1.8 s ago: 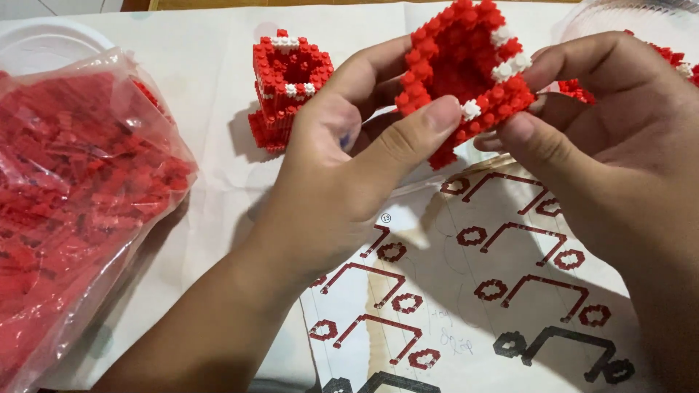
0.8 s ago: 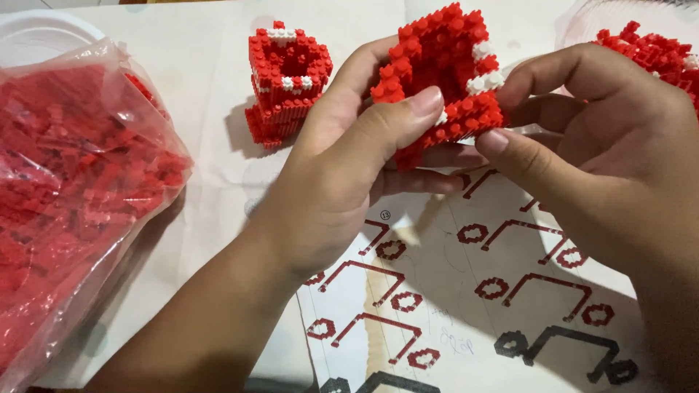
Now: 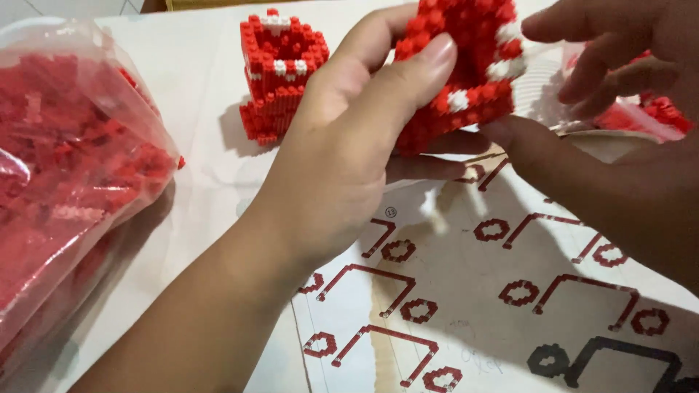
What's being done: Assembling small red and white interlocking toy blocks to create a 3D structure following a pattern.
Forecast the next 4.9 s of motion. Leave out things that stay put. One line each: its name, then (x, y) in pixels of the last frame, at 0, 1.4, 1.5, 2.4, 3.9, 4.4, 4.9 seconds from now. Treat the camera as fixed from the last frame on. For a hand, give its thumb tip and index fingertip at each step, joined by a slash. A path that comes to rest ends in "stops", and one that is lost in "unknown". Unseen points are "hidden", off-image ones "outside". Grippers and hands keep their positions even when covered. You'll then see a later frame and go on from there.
hollow red and white block structure: (459, 68) (470, 101) (473, 99) (447, 152) (447, 119) (478, 120) (486, 111)
tiny white block: (457, 100) hidden hidden (509, 130) hidden hidden hidden
left hand: (432, 44)/(472, 24) (465, 141)/(481, 71) (470, 142)/(485, 72) (521, 150)/(499, 55) (458, 153)/(477, 73) (487, 170)/(546, 8) (512, 131)/(531, 31)
right hand: (499, 146)/(541, 35) (487, 168)/(509, 139) (487, 165)/(511, 131) (530, 147)/(504, 134) (478, 190)/(497, 149) (499, 186)/(518, 118) (503, 184)/(530, 112)

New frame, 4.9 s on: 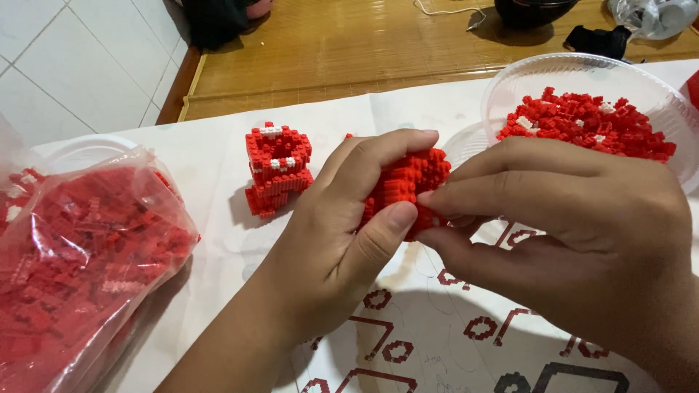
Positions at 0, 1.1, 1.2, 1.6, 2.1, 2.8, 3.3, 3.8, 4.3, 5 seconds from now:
hollow red and white block structure: (406, 191) (377, 227) (377, 227) (377, 227) (377, 227) (377, 227) (377, 227) (377, 227) (372, 224) (401, 219)
tiny white block: hidden (439, 191) (435, 191) (425, 183) (420, 188) (416, 184) (413, 180) hidden hidden hidden
tiny red block: hidden (425, 189) (420, 187) (414, 182) (411, 188) (379, 158) (404, 185) (407, 199) (425, 213) (423, 232)
left hand: (409, 208)/(426, 142) (419, 212)/(413, 185) (420, 201)/(414, 189) (410, 195)/(413, 173) (402, 197)/(409, 183) (375, 172)/(376, 152) (393, 198)/(393, 181) (399, 207)/(383, 171) (377, 249)/(378, 177) (408, 264)/(423, 152)
right hand: (429, 237)/(433, 190) (442, 205)/(447, 177) (443, 204)/(439, 177) (451, 181)/(513, 177) (442, 185)/(535, 202) (477, 271)/(472, 263) (429, 217)/(423, 173) (415, 215)/(422, 185) (437, 223)/(422, 191) (434, 259)/(422, 226)

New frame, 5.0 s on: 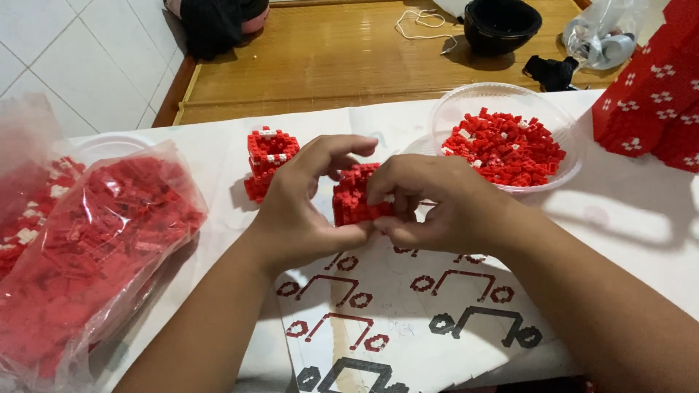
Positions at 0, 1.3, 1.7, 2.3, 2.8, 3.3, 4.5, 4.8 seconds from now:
hollow red and white block structure: (362, 196) (362, 183) (363, 184) (357, 178) (367, 197) (359, 171) (362, 170) (345, 153)
left hand: (368, 231)/(375, 149) (385, 225)/(372, 135) (381, 224)/(372, 134) (367, 174)/(365, 137) (350, 179)/(373, 155) (352, 168)/(357, 150) (351, 164)/(346, 153) (333, 146)/(338, 145)
right hand: (387, 229)/(377, 203) (377, 209)/(378, 189) (377, 210)/(375, 192) (418, 144)/(405, 143) (513, 136)/(518, 119) (466, 148)/(461, 136) (466, 143)/(457, 139) (395, 258)/(381, 255)

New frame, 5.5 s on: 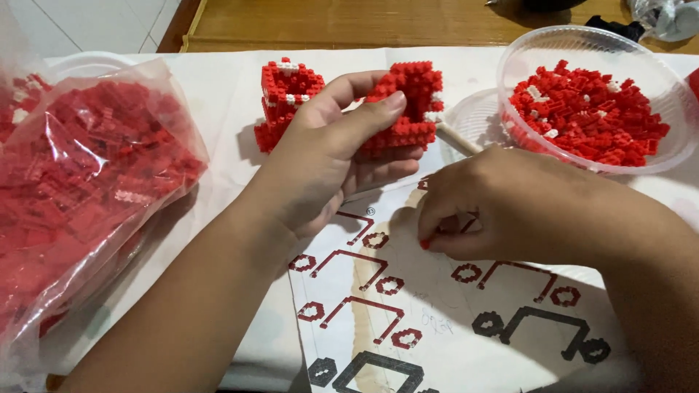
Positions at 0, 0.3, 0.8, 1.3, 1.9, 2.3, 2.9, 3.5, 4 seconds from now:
hollow red and white block structure: (404, 107) (407, 108) (408, 110) (400, 112) (405, 113) (404, 116) (383, 119) (399, 126) (390, 137)
tiny red block: (425, 243) (426, 240) (428, 242) (434, 240) (434, 239) (435, 239) hidden hidden (420, 224)
left hand: (392, 97)/(399, 87) (402, 110)/(403, 91) (398, 112)/(404, 91) (389, 112)/(397, 94) (394, 116)/(403, 87) (394, 117)/(406, 91) (358, 122)/(383, 99) (371, 121)/(390, 106) (369, 128)/(382, 115)
right hand: (442, 254)/(426, 243) (441, 258)/(415, 240) (447, 257)/(426, 242) (448, 251)/(434, 235) (439, 253)/(427, 233) (439, 251)/(429, 231) (448, 241)/(442, 229) (444, 238)/(440, 224) (430, 232)/(414, 217)

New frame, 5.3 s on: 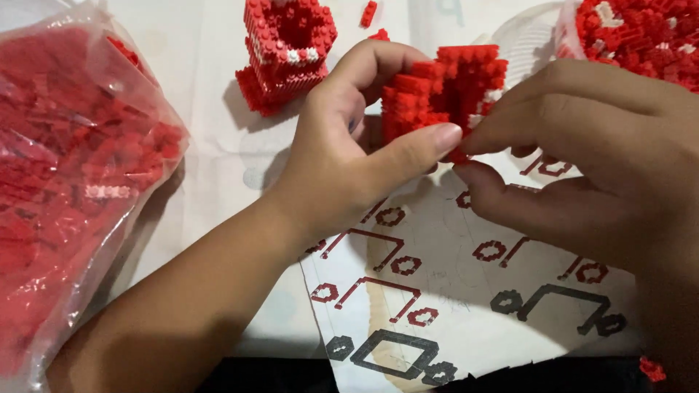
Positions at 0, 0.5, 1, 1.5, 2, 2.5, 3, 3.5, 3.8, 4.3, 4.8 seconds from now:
left hand: (445, 134)/(434, 72) (443, 160)/(434, 88) (454, 154)/(434, 93) (448, 139)/(440, 84) (430, 132)/(439, 80) (432, 130)/(438, 80) (443, 130)/(440, 76) (441, 129)/(434, 77) (439, 133)/(431, 86) (432, 146)/(427, 72) (441, 163)/(427, 69)
right hand: (460, 165)/(473, 136) (465, 169)/(476, 135) (471, 172)/(469, 133) (472, 159)/(480, 122) (474, 160)/(481, 119) (473, 162)/(480, 123) (475, 157)/(485, 123) (471, 159)/(480, 127) (464, 168)/(474, 134) (503, 120)/outside (465, 151)/(466, 48)

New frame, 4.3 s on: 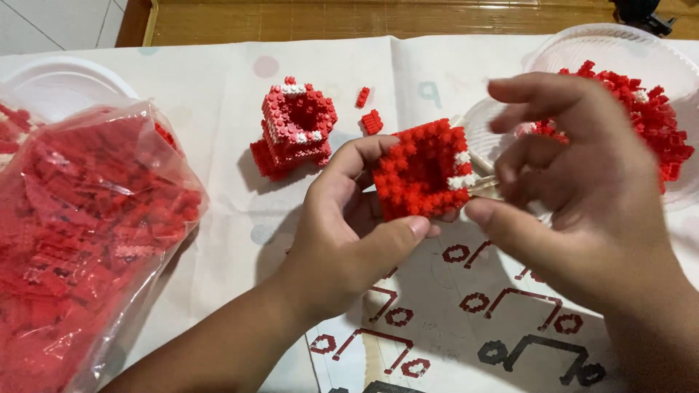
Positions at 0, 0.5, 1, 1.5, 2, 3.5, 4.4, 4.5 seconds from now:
hollow red and white block structure: (423, 172) (429, 182) (424, 184) (425, 187) (428, 192) (447, 166) (444, 202) (442, 204)
left hand: (415, 220)/(410, 156) (424, 234)/(411, 154) (419, 231)/(407, 156) (416, 235)/(410, 160) (419, 241)/(408, 157) (425, 211)/(388, 132) (420, 231)/(420, 168) (419, 235)/(419, 168)
right hand: (472, 199)/(503, 97) (443, 222)/(441, 139) (439, 224)/(436, 145) (444, 225)/(440, 142) (439, 226)/(432, 149) (464, 203)/(465, 143) (449, 225)/(443, 167) (449, 227)/(442, 168)

